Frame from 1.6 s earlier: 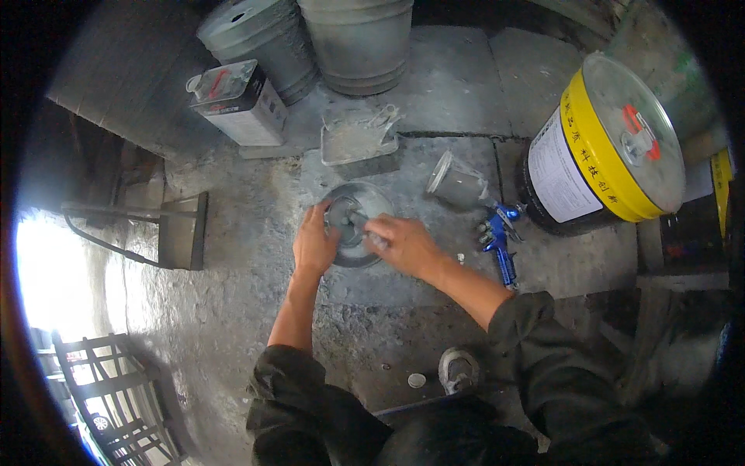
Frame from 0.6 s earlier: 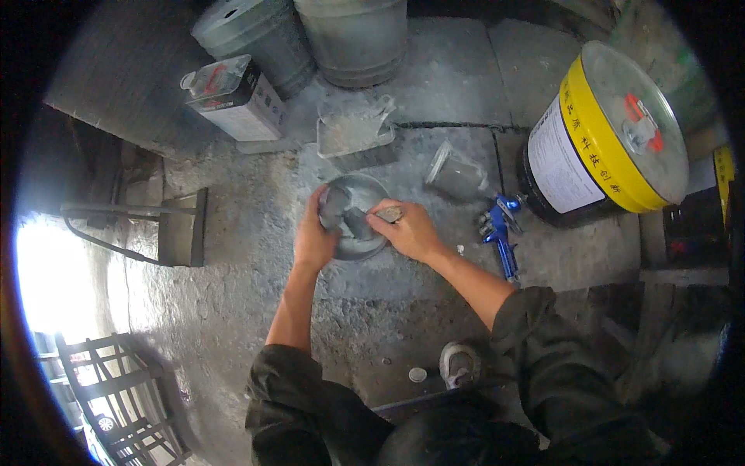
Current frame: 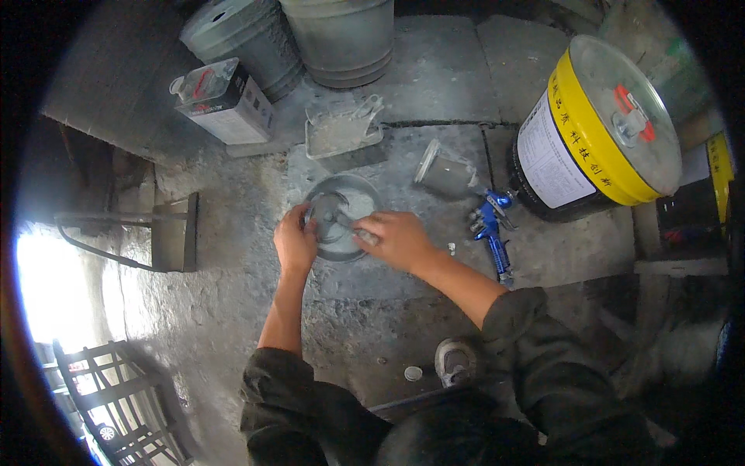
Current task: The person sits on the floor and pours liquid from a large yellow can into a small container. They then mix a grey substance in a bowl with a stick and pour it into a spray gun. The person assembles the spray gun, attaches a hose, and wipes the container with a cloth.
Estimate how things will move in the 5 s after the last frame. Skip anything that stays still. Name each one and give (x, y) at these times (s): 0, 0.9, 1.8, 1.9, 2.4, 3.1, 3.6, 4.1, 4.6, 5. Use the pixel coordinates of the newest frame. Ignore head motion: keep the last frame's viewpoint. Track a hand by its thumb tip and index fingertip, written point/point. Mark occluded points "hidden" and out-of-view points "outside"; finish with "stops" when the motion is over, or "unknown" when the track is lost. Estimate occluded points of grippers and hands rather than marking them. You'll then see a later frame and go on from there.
paint brush: (353, 227) (362, 226) (360, 218) (360, 220) (350, 230) (390, 198) (373, 215) (371, 212) (367, 223) (365, 209)
round grey cup lid: (326, 213) (326, 213) (329, 219) (329, 216) (328, 216) (330, 235) (329, 225) (330, 214) stops
left hand: (312, 224)/(304, 201) (325, 231)/(314, 204) (324, 232)/(316, 202) (328, 231)/(316, 198) (313, 235)/(308, 210) (316, 230)/(306, 212) (318, 232)/(305, 212) (316, 233)/(304, 212) (312, 231)/(302, 214) (315, 238)/(305, 208)
right hand: (358, 237)/(358, 226) (360, 225)/(363, 223) (363, 227)/(363, 217) (363, 228)/(363, 218) (360, 240)/(355, 230) (383, 188)/(385, 189) (366, 208)/(369, 218) (367, 205)/(378, 210) (362, 222)/(366, 223) (359, 209)/(365, 217)

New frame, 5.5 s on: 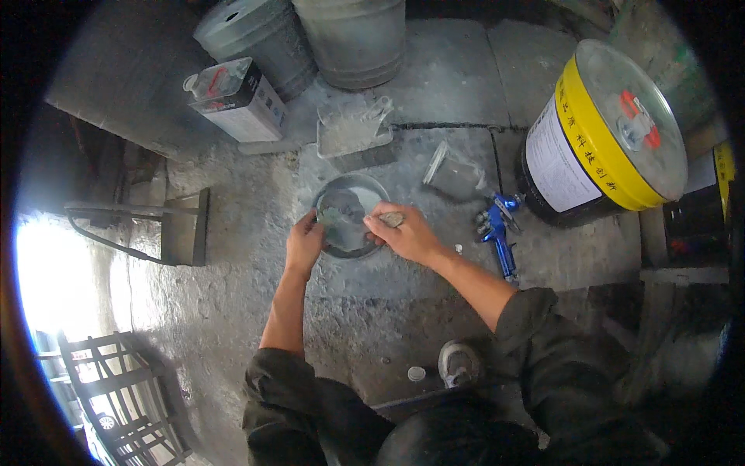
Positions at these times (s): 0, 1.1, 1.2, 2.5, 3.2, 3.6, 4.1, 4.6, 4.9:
paint brush: (365, 218) (381, 209) (377, 216) (390, 200) (374, 210) (392, 217) (362, 215) (375, 229) (375, 229)
round grey cup lid: (338, 217) (333, 219) (335, 218) (339, 221) (342, 220) (328, 212) (288, 271) (327, 276) (327, 276)
left hand: (325, 230)/(316, 213) (321, 226)/(311, 215) (321, 224)/(312, 218) (322, 227)/(324, 210) (329, 236)/(321, 216) (310, 235)/(312, 215) (280, 286)/(270, 273) (314, 280)/(308, 275) (281, 276)/(274, 272)
right hand: (366, 220)/(370, 224) (374, 207)/(384, 209) (375, 208)/(384, 212) (388, 189)/(395, 199) (373, 208)/(380, 215) (389, 208)/(394, 210) (370, 227)/(368, 214) (491, 246)/(491, 221) (499, 244)/(511, 233)

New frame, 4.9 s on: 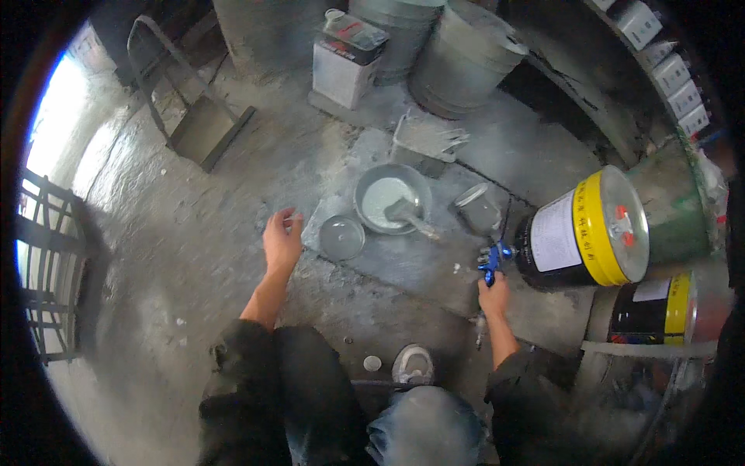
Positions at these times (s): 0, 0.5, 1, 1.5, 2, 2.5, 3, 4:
paint brush: (412, 218) (412, 218) (409, 219) (404, 201) (418, 184) (407, 198) (381, 203) (394, 210)
blue spray gun with cup: (492, 257) (443, 224) (316, 190) (321, 217) (330, 223) (312, 224) (316, 234) (311, 234)
left hand: (298, 218)/(290, 213) (421, 254)/(418, 245) (302, 202)/(302, 226) (304, 212)/(294, 249) (319, 218)/(302, 253) (301, 221)/(282, 254) (303, 234)/(273, 250) (299, 233)/(267, 245)
right hand: (481, 282)/(492, 278) (421, 262)/(437, 247) (426, 246)/(427, 223) (406, 203)/(409, 198) (423, 180)/(416, 184) (404, 198)/(404, 198) (396, 211)/(394, 199) (396, 215)/(394, 208)

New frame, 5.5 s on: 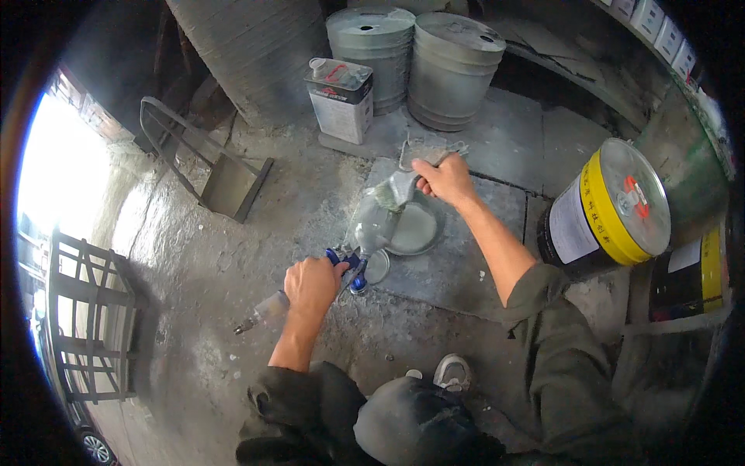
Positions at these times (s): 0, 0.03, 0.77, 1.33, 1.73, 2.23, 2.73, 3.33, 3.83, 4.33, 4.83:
paint brush: (413, 178) (420, 176) (411, 196) (427, 197) (421, 227) (416, 202) (429, 220) (431, 221) (419, 231) (431, 198) (425, 217)
blue spray gun with cup: (348, 260) (348, 260) (345, 262) (345, 262) (336, 263) (340, 258) (342, 252) (336, 239) (331, 232) (330, 230) (324, 230)
left hand: (348, 265)/(323, 274) (345, 265)/(320, 274) (326, 264)/(312, 284) (324, 259)/(314, 291) (317, 260)/(312, 294) (319, 260)/(316, 292) (324, 252)/(320, 284) (322, 243)/(330, 274) (313, 243)/(329, 270) (319, 254)/(326, 272) (314, 253)/(321, 273)
right hand: (413, 163)/(418, 176) (414, 165)/(419, 179) (423, 198)/(418, 199) (438, 191)/(431, 194) (424, 223)/(425, 226) (427, 198)/(421, 203) (426, 218)/(424, 223) (433, 216)/(425, 218) (423, 230)/(425, 230) (440, 191)/(432, 196) (427, 213)/(423, 216)

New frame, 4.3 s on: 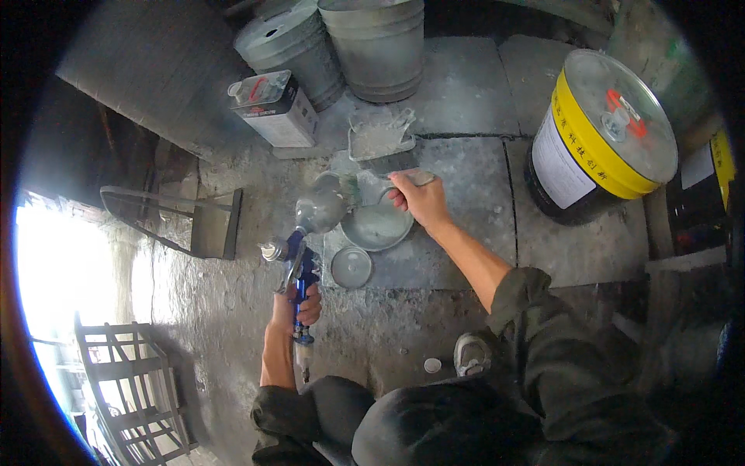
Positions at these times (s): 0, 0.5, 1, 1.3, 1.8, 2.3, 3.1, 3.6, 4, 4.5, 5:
paint brush: (385, 185) (387, 206) (374, 194) (375, 197) (371, 194) (365, 191) (390, 210) (355, 181) (368, 175) (400, 191) (387, 218)
blue spray gun with cup: (297, 250) (292, 253) (292, 252) (294, 253) (299, 260) (330, 272) (331, 269) (334, 273) (328, 274) (319, 264) (321, 262)
left hand: (294, 278)/(307, 293) (289, 278)/(303, 295) (288, 282)/(303, 296) (289, 281)/(304, 297) (291, 280)/(309, 301) (317, 280)/(313, 310) (321, 281)/(311, 307) (327, 287)/(307, 307) (319, 284)/(313, 313) (311, 278)/(317, 301) (328, 283)/(329, 291)
right hand: (391, 174)/(387, 182) (387, 202)/(386, 205) (380, 190)/(376, 193) (383, 196)/(381, 200) (381, 187)/(376, 191) (370, 184)/(370, 187) (393, 213)/(398, 207) (346, 163)/(360, 172) (372, 148)/(379, 164) (398, 186)/(408, 191) (390, 227)/(390, 217)

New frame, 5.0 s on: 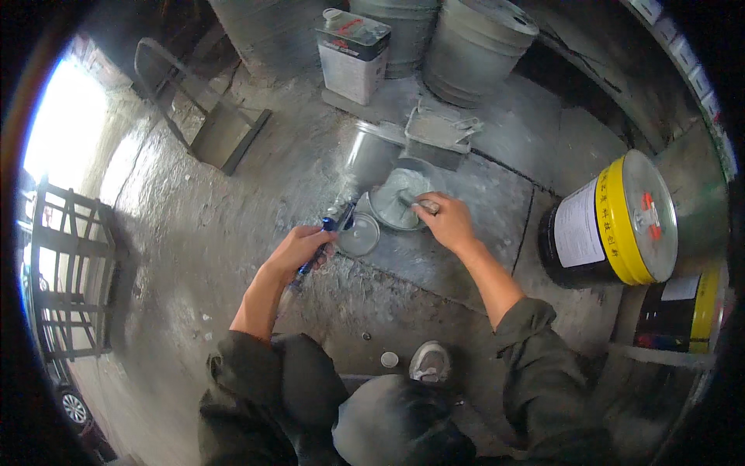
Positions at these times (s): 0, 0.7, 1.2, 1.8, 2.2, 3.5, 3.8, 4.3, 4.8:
paint brush: (416, 203) (403, 172) (457, 173) (432, 172) (424, 161) (445, 186) (435, 194) (433, 182) (414, 189)
blue spray gun with cup: (336, 214) (334, 201) (307, 200) (304, 203) (318, 209) (303, 164) (318, 173) (356, 177) (356, 177)
left hand: (335, 237)/(331, 246) (326, 237)/(318, 220) (300, 233)/(291, 219) (297, 233)/(286, 228) (308, 234)/(296, 231) (280, 201)/(277, 185) (303, 197)/(292, 188) (346, 194)/(341, 209) (354, 193)/(348, 210)
right hand: (415, 212)/(417, 203) (424, 153)/(421, 163) (464, 159)/(461, 175) (452, 165)/(446, 171) (440, 160)/(430, 163) (448, 196)/(450, 189) (429, 189)/(437, 189) (438, 168)/(440, 183) (420, 183)/(422, 194)

